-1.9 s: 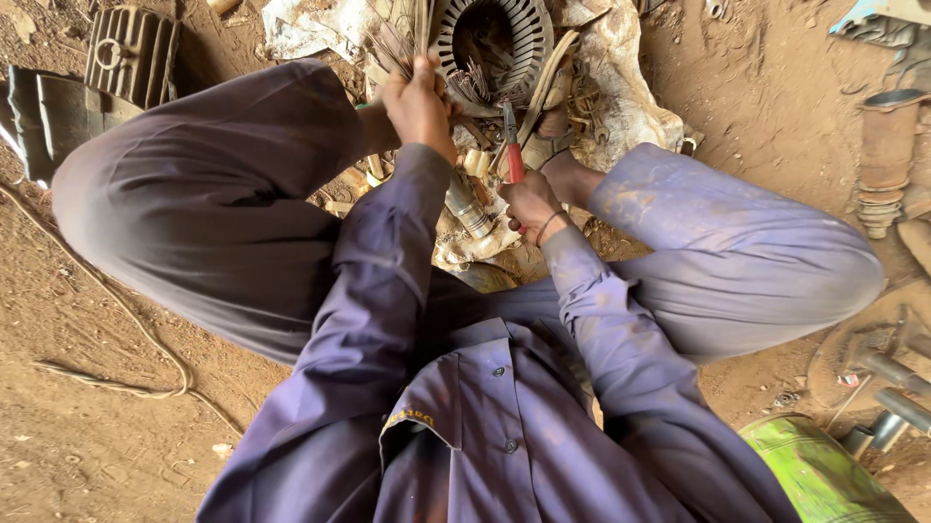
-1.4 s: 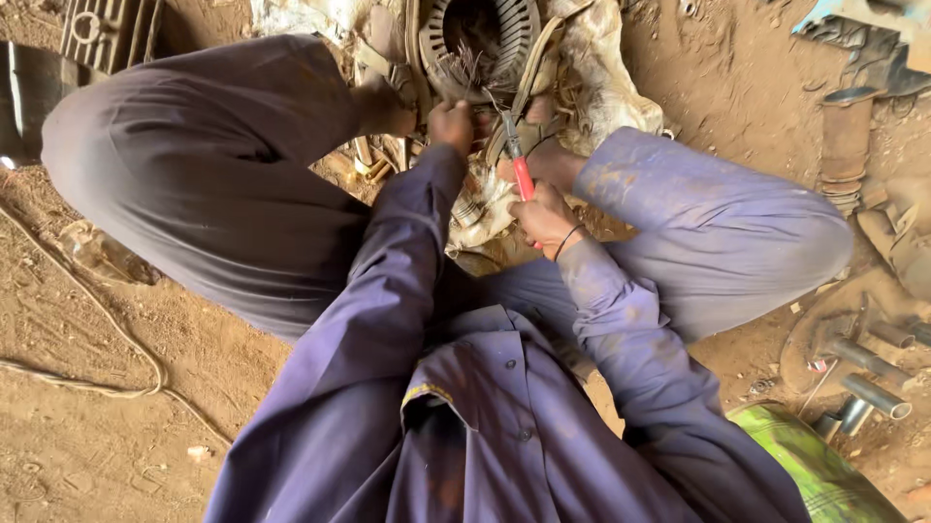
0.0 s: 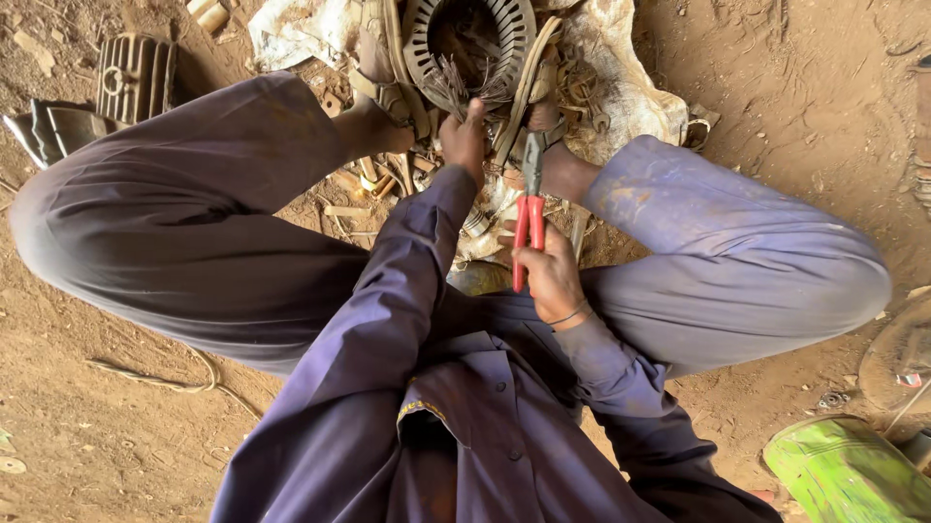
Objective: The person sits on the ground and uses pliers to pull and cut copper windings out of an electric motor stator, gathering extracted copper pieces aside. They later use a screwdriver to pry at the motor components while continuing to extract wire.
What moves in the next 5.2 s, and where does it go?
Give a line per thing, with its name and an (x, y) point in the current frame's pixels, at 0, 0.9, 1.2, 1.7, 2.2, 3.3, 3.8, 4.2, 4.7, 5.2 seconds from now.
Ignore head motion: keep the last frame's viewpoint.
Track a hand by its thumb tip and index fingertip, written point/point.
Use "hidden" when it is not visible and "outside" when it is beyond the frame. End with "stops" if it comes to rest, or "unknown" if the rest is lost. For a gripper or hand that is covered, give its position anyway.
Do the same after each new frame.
red-handled pliers: (531, 200) (551, 208) (503, 201) (485, 163) (473, 161) (480, 148) (487, 141) (488, 141) (534, 203) (508, 208)
bundle of copper wire pieces: (454, 96) (450, 116) (417, 121) (448, 128) (452, 132) (451, 120) (450, 109) (432, 98) (469, 124) (391, 79)
left hand: (473, 94)/(478, 111) (461, 124)/(469, 142) (436, 125)/(447, 142) (474, 125)/(477, 138) (481, 138)/(476, 160) (474, 133)/(465, 149) (468, 119)/(467, 132) (449, 93)/(453, 108) (486, 118)/(500, 128) (418, 81)/(430, 97)
right hand: (521, 256)/(516, 213) (530, 252)/(533, 210) (504, 244)/(504, 199) (488, 215)/(504, 165) (478, 196)/(491, 148) (452, 198)/(494, 153) (466, 189)/(499, 158) (473, 183)/(486, 177) (531, 266)/(532, 227) (501, 232)/(503, 230)

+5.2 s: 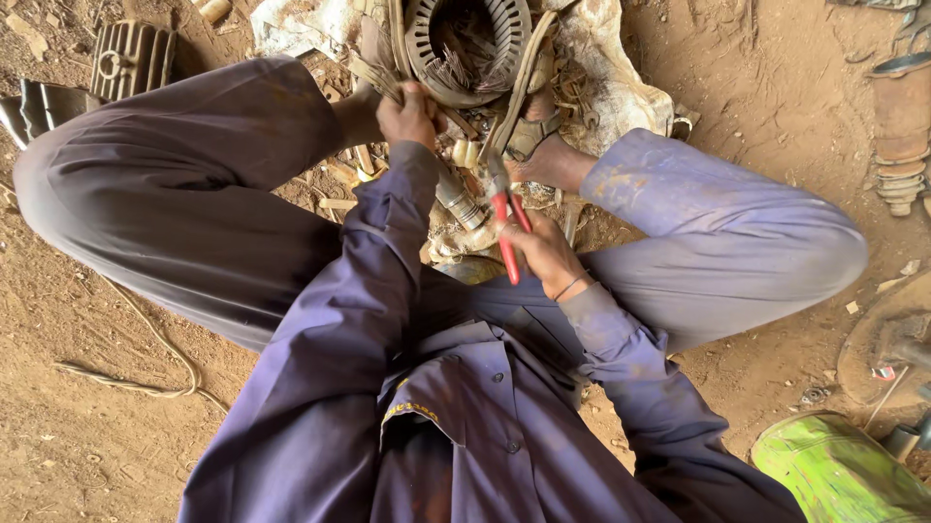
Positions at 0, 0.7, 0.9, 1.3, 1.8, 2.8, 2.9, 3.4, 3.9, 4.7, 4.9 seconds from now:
red-handled pliers: (503, 200) (483, 144) (474, 140) (466, 135) (473, 134) (501, 164) (500, 164) (560, 210) (563, 173) stops
bundle of copper wire pieces: (387, 78) (451, 132) (445, 125) (441, 112) (450, 103) (457, 106) (463, 100) (466, 123) (445, 173) (468, 88) (465, 81)
left hand: (413, 81)/(425, 97) (471, 141)/(473, 152) (461, 137)/(467, 154) (454, 127)/(452, 136) (465, 117)/(471, 132) (475, 107)/(480, 116) (485, 95)/(496, 108) (483, 107)/(486, 119) (473, 178)/(479, 185) (455, 106)/(461, 92) (455, 102)/(465, 87)
right hand: (496, 223)/(497, 224) (490, 162)/(484, 172) (485, 155)/(475, 168) (472, 148)/(460, 160) (469, 134)/(462, 146) (493, 203)/(501, 204) (492, 201)/(502, 203) (554, 241)/(551, 237) (556, 205)/(554, 201) (557, 201)/(561, 196) (556, 202)/(563, 197)

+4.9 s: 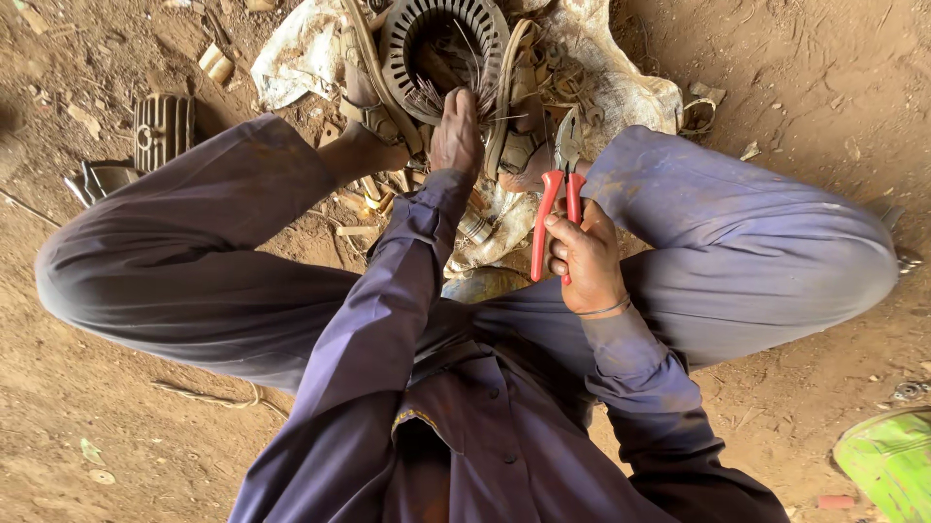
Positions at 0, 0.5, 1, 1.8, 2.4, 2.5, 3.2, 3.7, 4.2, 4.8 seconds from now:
red-handled pliers: (563, 180) (586, 177) (815, 166) (775, 150) (774, 153) (775, 152) (764, 154) (759, 152) (759, 149) (752, 150)
bundle of copper wire pieces: (463, 90) (434, 47) (413, 83) (459, 113) (406, 73) (439, 107) (448, 183) (490, 168) (544, 148) (474, 92)
left hand: (456, 112)/(463, 97) (431, 58)/(426, 36) (422, 105)/(421, 86) (460, 116)/(458, 118) (419, 109)/(414, 121) (437, 144)/(438, 151) (459, 192)/(450, 198) (498, 169)/(500, 162) (540, 137)/(542, 143) (452, 101)/(455, 118)
right hand: (553, 218)/(562, 211) (578, 210)/(577, 196) (795, 241)/(786, 205) (761, 219)/(758, 169) (761, 223)/(758, 179) (759, 224)/(757, 181) (747, 222)/(751, 192) (742, 223)/(745, 192) stops

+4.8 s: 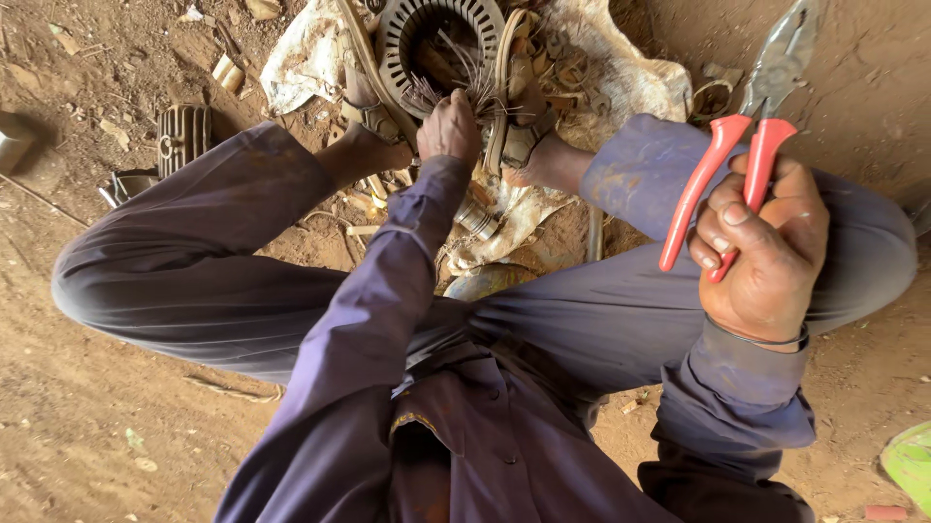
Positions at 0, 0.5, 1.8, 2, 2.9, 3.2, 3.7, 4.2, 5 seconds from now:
bundle of copper wire pieces: (477, 90) (475, 83) (458, 106) (455, 108) (469, 136) (473, 141) (453, 128) (469, 143) (467, 83)
left hand: (455, 101)/(459, 117) (461, 105)/(461, 108) (463, 99)/(458, 117) (468, 96)/(468, 105) (450, 151)/(460, 141) (460, 168)/(466, 154) (451, 154)/(457, 137) (467, 160)/(463, 154) (458, 97)/(456, 105)
right hand: (736, 211)/(744, 179) (732, 213)/(740, 180) (729, 222)/(735, 189) (727, 222)/(734, 189) (730, 221)/(740, 195) (732, 221)/(738, 195) (730, 223)/(740, 196) (730, 222)/(740, 197) (723, 227)/(732, 198)

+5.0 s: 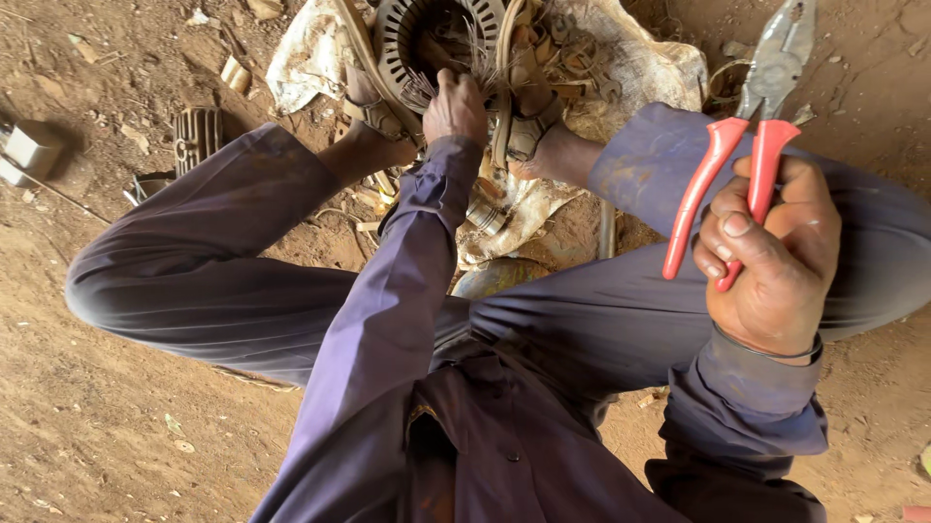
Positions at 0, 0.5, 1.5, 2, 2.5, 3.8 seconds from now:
red-handled pliers: (751, 138) (746, 137) (746, 137) (695, 171) (702, 212) (706, 125)
bundle of copper wire pieces: (474, 73) (477, 74) (423, 35) hidden hidden hidden
left hand: (466, 87)/(464, 95) (469, 87)/(466, 93) (438, 64)/(441, 57) unknown
right hand: (736, 221)/(747, 189) (732, 220)/(743, 185) (737, 221)/(746, 182) (685, 259)/(698, 209) (686, 300)/(712, 235) (693, 197)/(714, 158)

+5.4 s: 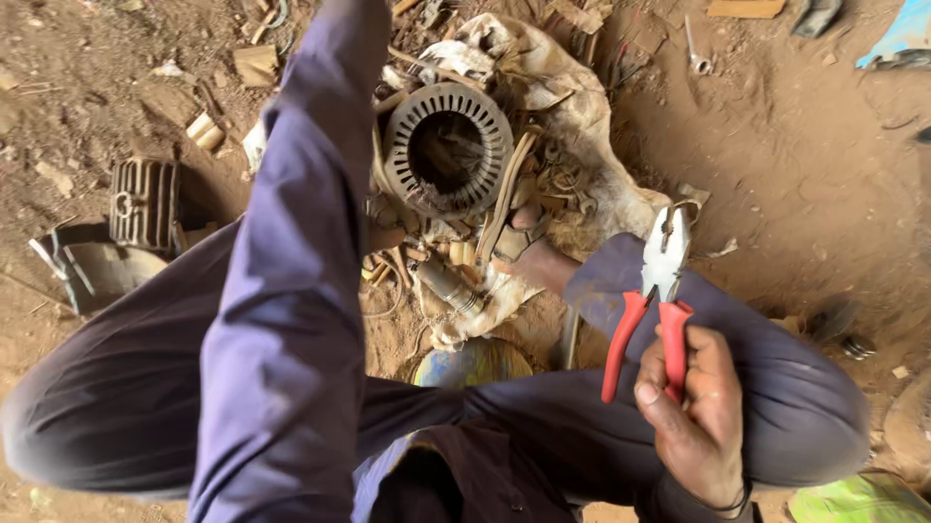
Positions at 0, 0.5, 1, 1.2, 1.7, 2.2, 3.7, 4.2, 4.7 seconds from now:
red-handled pliers: (655, 305) (620, 288) (548, 278) (556, 271) (557, 264) (512, 230) (498, 216) (512, 217) (535, 222)
left hand: (381, 25)/(390, 32) (429, 210)/(439, 209) (444, 185)/(446, 173) (458, 190)/(450, 174) (464, 195)/(453, 177) (530, 243)/(525, 226) (519, 212)/(515, 215) (523, 181)/(535, 182) (557, 193)/(565, 189)
right hand: (641, 388)/(662, 333) (627, 329)/(624, 319) (556, 312)/(546, 275) (562, 301)/(555, 270) (564, 301)/(562, 271) (532, 270)/(533, 254) (503, 251)/(517, 208) (523, 261)/(533, 205) (526, 260)/(550, 232)

